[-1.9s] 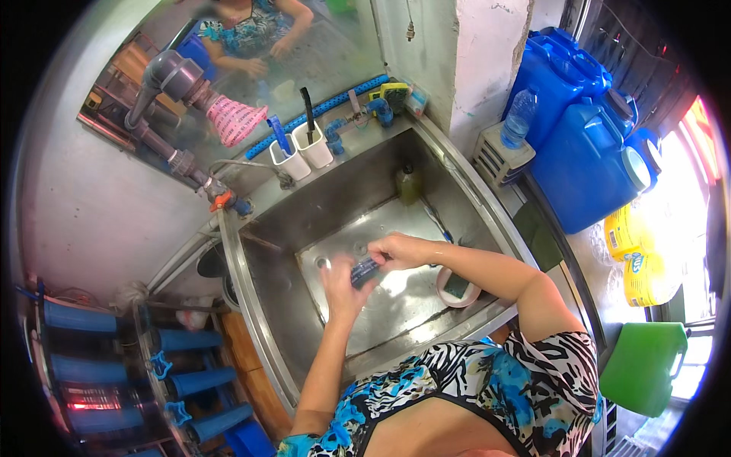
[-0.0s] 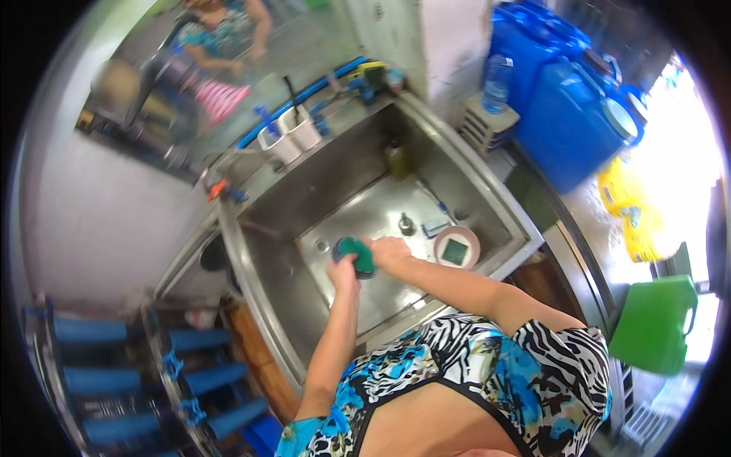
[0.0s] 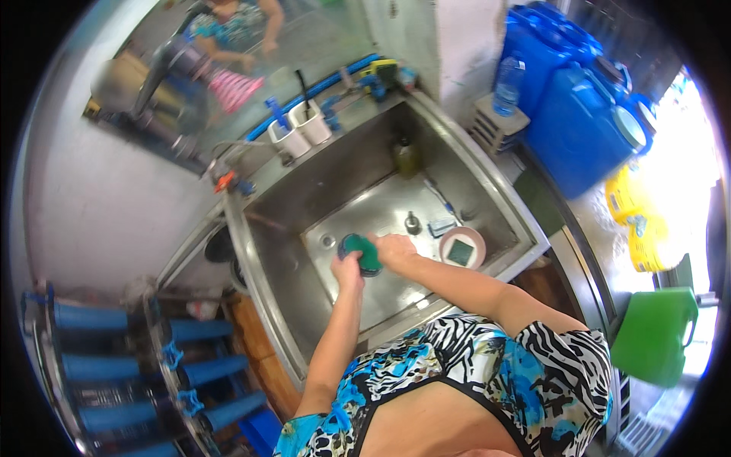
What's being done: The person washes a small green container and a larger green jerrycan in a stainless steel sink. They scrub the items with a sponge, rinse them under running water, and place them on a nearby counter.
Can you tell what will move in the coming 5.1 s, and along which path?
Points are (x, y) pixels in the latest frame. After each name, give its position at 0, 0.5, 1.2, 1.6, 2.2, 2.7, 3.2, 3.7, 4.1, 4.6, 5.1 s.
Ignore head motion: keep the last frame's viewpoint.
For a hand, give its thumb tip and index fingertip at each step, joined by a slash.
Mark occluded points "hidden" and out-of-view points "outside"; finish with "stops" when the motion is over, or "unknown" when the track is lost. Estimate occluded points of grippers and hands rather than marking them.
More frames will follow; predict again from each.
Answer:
round green lid: (360, 254) (352, 255) (358, 261) (346, 267) (322, 250) (336, 255) (325, 278) (355, 253) (354, 235) (343, 247) (359, 265)
bluish plastic seal strip: (344, 248) (331, 251) (357, 258) (327, 261) (295, 251) (313, 259) (289, 285) (244, 299) (236, 270) hidden hidden
small metal knife: hidden hidden (365, 234) (351, 231) (361, 282) (351, 224) (331, 237) (364, 236) (371, 215) (361, 209) (448, 129)
left hand: (359, 252)/(351, 246) (347, 253)/(338, 250) (364, 274)/(360, 272) (342, 268)/(333, 263) (313, 256)/(301, 247) (340, 265)/(306, 247) (286, 294)/(281, 282) (225, 311)/(227, 310) (227, 270)/(208, 270) (311, 247)/(333, 246) (344, 264)/(353, 260)
right hand: (383, 249)/(375, 239) (380, 249)/(366, 239) (365, 245)/(361, 244) (358, 244)/(364, 243) (372, 284)/(378, 284) (351, 235)/(355, 241) (334, 259)/(336, 255) (370, 257)/(368, 250) (372, 237)/(374, 234) (367, 219)/(365, 222) (457, 146)/(455, 138)

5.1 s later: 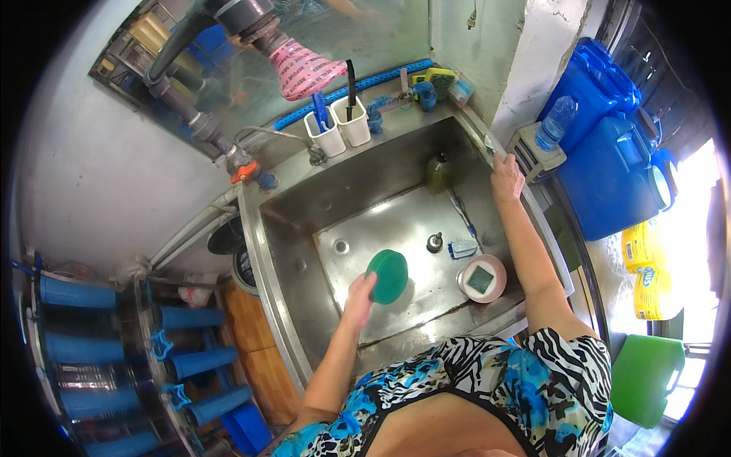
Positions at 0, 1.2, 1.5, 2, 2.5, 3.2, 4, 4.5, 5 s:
round green lid: (386, 276) (384, 272) (386, 265) (366, 246) (348, 249) (369, 263) (376, 258) (298, 216) (261, 192)
small metal knife: (493, 149) (437, 228) stops
yellow and green sponge: (480, 280) (472, 285) (443, 274) hidden hidden (363, 244) (376, 241) (480, 284) (480, 284)
left hand: (372, 274)/(379, 271) (358, 262)/(373, 258) (361, 256)/(375, 250) (338, 243)/(354, 237) (324, 249)/(339, 237) (341, 248)/(365, 238) (367, 253)/(365, 237) (315, 221)/(278, 199) (274, 190)/(248, 177)
right hand: (499, 168)/(498, 159) (485, 299)/(479, 299) (443, 273)/(433, 271) (365, 269)/(351, 259) (365, 264)/(357, 246) (371, 248)/(364, 233) (376, 244)/(376, 239) (477, 272)/(476, 271) (444, 240)/(443, 239)

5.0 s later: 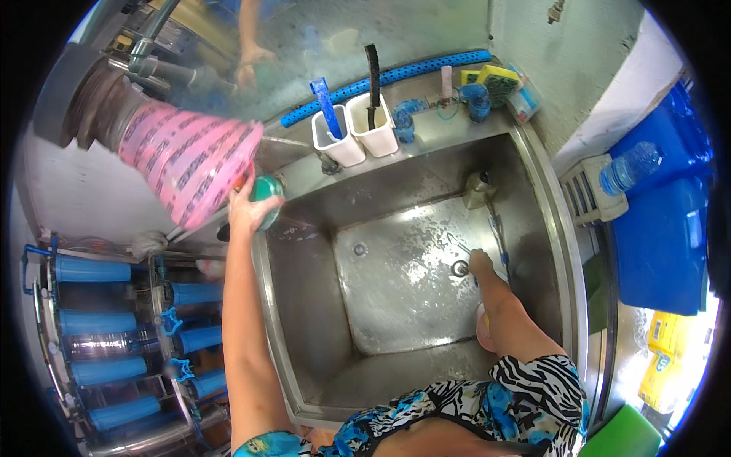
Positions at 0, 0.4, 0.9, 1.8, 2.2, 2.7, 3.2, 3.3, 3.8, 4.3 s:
round green lid: (265, 199) (376, 254) (412, 228) (407, 254) (408, 263) (396, 242) (381, 254) (400, 254) (381, 229) (403, 241)
small metal knife: (464, 247) (464, 253) (484, 247) (548, 224) hidden hidden hidden hidden hidden hidden
left hand: (278, 200)/(253, 178) (344, 233)/(387, 232) (395, 239)/(397, 229) (379, 258)/(383, 245) (399, 258)/(390, 239) (374, 242)/(373, 229) (361, 234)/(383, 229) (365, 233)/(393, 231) (372, 213)/(391, 205) (385, 209)/(391, 196)
right hand: (472, 258)/(473, 256) (472, 258)/(472, 258) (475, 251)/(477, 247) (544, 237)/(545, 232) (366, 234)/(355, 228) (302, 181)/(290, 205) (397, 274)/(398, 269) (398, 247)/(397, 246) (377, 238)/(382, 240) (401, 226)/(392, 237)

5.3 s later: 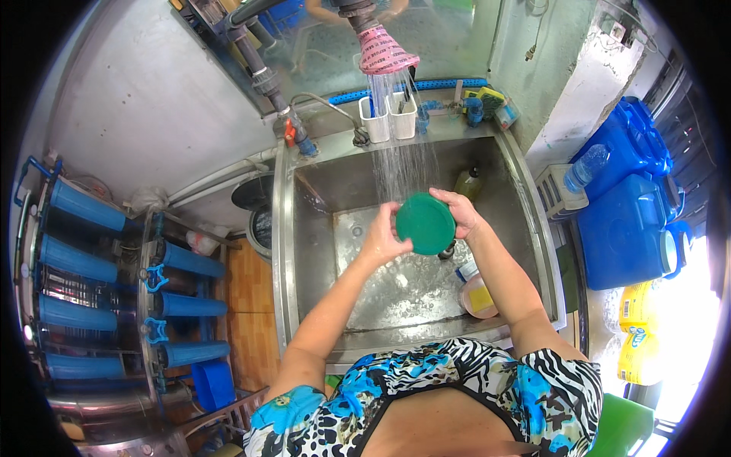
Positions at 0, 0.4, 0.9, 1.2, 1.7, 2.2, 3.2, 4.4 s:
round green lid: (425, 224) (410, 206) (390, 216) (409, 229) (393, 216) (407, 219) stops
left hand: (414, 236)/(397, 208) (391, 195)/(410, 194) (371, 206)/(391, 206) (380, 212)/(398, 215) (381, 202)/(374, 194) (386, 218)/(391, 220) (387, 186)/(390, 180) (370, 191)/(384, 191)
right hand: (431, 189)/(419, 200) (402, 186)/(404, 189) (393, 238)/(395, 234) (395, 236)/(395, 229) (399, 209)/(395, 210) (421, 204)/(423, 217) (394, 186)/(395, 196) (395, 213)/(397, 209)

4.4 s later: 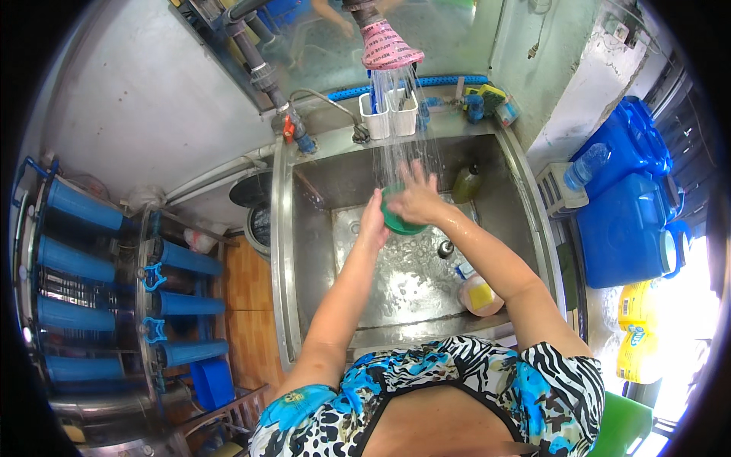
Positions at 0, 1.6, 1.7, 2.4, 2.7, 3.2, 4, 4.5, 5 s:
round green lid: (403, 213) (406, 190) (410, 187) (435, 268) (448, 245) (452, 243) (450, 241) (452, 245) (457, 237)
pale tap lever: (460, 88) (460, 88) (460, 88) (460, 88) (460, 88) (446, 100) (444, 101) (468, 87) (456, 90)
left hand: (370, 188)/(384, 188) (288, 136)/(309, 143) (284, 134)/(305, 141) (323, 132)/(306, 137) (453, 113)/(447, 101) (439, 100)/(429, 98) (437, 91)/(429, 95) (467, 84)/(458, 78) (456, 89)/(447, 80)
right hand: (395, 211)/(397, 206) (426, 224)/(419, 221) (427, 223)/(421, 219) (444, 277)/(448, 261) (449, 252)/(456, 243) (453, 250)/(462, 243) (449, 248)/(459, 240) (452, 246)/(458, 239) (456, 252)/(446, 237)

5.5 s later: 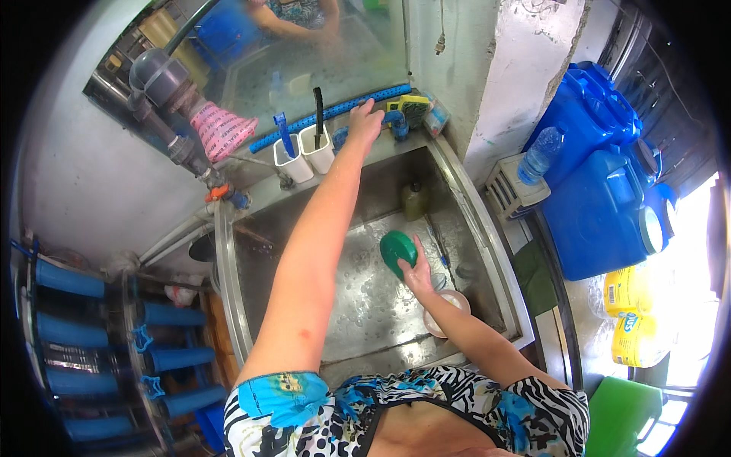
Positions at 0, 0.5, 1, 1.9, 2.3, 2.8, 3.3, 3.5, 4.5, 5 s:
round green lid: (399, 254) (408, 270) (401, 246) (472, 339) (625, 428) hidden outside (634, 455) (631, 451) hidden
green jerrycan: (623, 417) (623, 417) (623, 417) (623, 417) (623, 417) (623, 417) (625, 424) (626, 430) (620, 441) (620, 441)
green jerrycan: hidden hidden hidden hidden hidden hidden hidden hidden (345, 437) (286, 437)
left hand: (380, 111)/(371, 101) (343, 120)/(343, 121) (403, 241)/(405, 173) (388, 291)/(375, 247) (507, 381)/(523, 350) (561, 438)/(580, 426) (562, 434)/(580, 422) (558, 430)/(574, 418) (477, 416)/(495, 396) (312, 424)/(303, 416)
right hand: (402, 263)/(413, 239) (411, 270)/(413, 262) (407, 248)/(425, 234) (447, 345)/(459, 322) (599, 405)/(619, 403) (627, 454)/(636, 452) (620, 445)/(628, 448) (624, 436)/(634, 443) (611, 405)/(630, 409) (269, 427)/(254, 420)

